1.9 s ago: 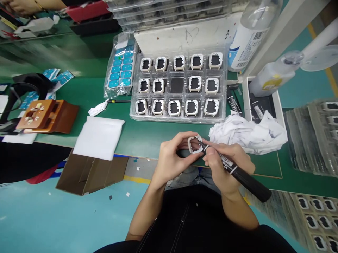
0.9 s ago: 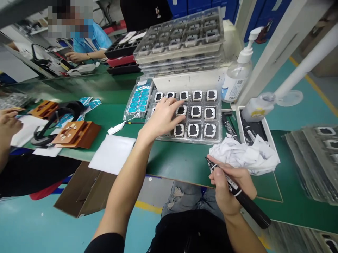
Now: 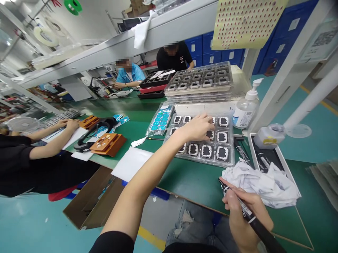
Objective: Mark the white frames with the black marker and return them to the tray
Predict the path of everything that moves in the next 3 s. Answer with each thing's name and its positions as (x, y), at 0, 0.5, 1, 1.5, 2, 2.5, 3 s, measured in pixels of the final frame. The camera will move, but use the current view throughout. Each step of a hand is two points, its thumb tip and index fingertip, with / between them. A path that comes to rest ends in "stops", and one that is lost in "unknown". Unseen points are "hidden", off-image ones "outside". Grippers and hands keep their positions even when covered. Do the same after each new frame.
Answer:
black marker: (249, 216) (248, 212) (246, 213) (238, 209) (236, 209) (237, 210) (243, 210)
white square frame: (210, 134) (199, 157) (207, 181) stops
left hand: (209, 139)/(213, 131) (204, 166)/(207, 152) (212, 188)/(209, 173) (212, 189)/(210, 175) (210, 189)/(210, 176) (211, 189)/(210, 177) (213, 190)/(211, 175)
right hand: (227, 189)/(230, 193) (229, 188)/(233, 194) (219, 186)/(222, 188) (214, 185)/(214, 184) (213, 183)/(212, 184) (215, 183)/(214, 185) (216, 185)/(217, 188)

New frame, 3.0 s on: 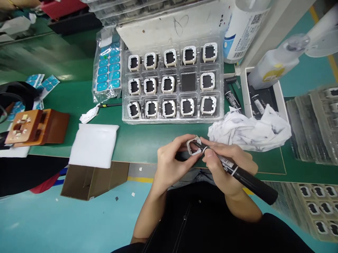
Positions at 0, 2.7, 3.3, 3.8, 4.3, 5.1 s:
black marker: (239, 174) (251, 165) (244, 176) (233, 174) (232, 173) (234, 175)
white square frame: (194, 146) hidden (187, 81) stops
white square frame: (208, 82) (210, 64) (189, 143) (195, 144) stops
left hand: (201, 152)/(197, 137) (206, 82)/(209, 61) (197, 155)/(187, 136) (198, 151)/(196, 137) (198, 150)/(197, 137) (199, 151)/(198, 139)
right hand: (204, 149)/(206, 154) (226, 143)/(227, 146) (211, 151)/(218, 154) (201, 150)/(205, 150) stops

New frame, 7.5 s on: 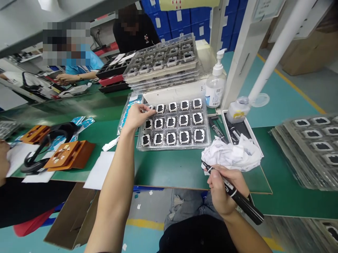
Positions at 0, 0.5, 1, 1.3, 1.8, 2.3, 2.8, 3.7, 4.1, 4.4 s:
black marker: (233, 193) (235, 191) (230, 189) (218, 186) (217, 184) (217, 184) (216, 186) (219, 187) (220, 188) (220, 190)
white square frame: (151, 109) (177, 156) (188, 163) (189, 164) stops
left hand: (155, 111)/(150, 114) (190, 163)/(175, 156) (194, 171)/(188, 155) (194, 172)/(192, 158) (194, 172)/(191, 159) (194, 173)/(192, 159) (194, 172)/(193, 160) (196, 175)/(191, 158) (197, 175)/(191, 158) (195, 171)/(191, 158)
right hand: (211, 172)/(216, 175) (212, 171)/(217, 173) (204, 171)/(208, 173) (195, 169)/(198, 169) (195, 166)/(197, 168) (196, 166)/(197, 168) (195, 167)/(196, 169) (197, 168)/(199, 172) (198, 170)/(199, 170) (197, 171)/(198, 169)

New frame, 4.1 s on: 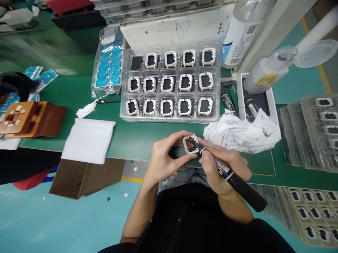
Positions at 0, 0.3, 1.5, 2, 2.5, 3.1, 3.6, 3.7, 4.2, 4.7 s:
white square frame: (191, 144) (190, 143) hidden hidden (136, 63) stops
white square frame: (152, 60) (152, 60) (152, 60) (154, 53) (191, 142) (193, 143) stops
left hand: (198, 155)/(193, 135) (196, 150)/(192, 135) (156, 66)/(159, 55) (164, 67)/(166, 49) (198, 150)/(195, 132) (196, 149)/(197, 136) stops

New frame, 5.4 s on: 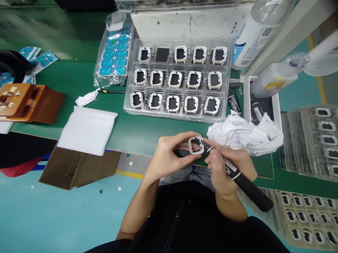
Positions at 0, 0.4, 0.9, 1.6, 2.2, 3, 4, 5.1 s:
black marker: (240, 178) (240, 177) (241, 176) (239, 169) (237, 169) (232, 168) (231, 172) (234, 176)
white square frame: (196, 145) (151, 68) (165, 50) (163, 53) stops
white square frame: (181, 54) (181, 54) (181, 54) (185, 49) (195, 143) (195, 144) (195, 145) (192, 143)
left hand: (200, 157)/(202, 137) (160, 80)/(155, 57) (177, 57)/(180, 45) (186, 62)/(190, 45) (201, 154)/(196, 134) (196, 149)/(199, 136) (197, 149)/(200, 137) (200, 154)/(198, 135)

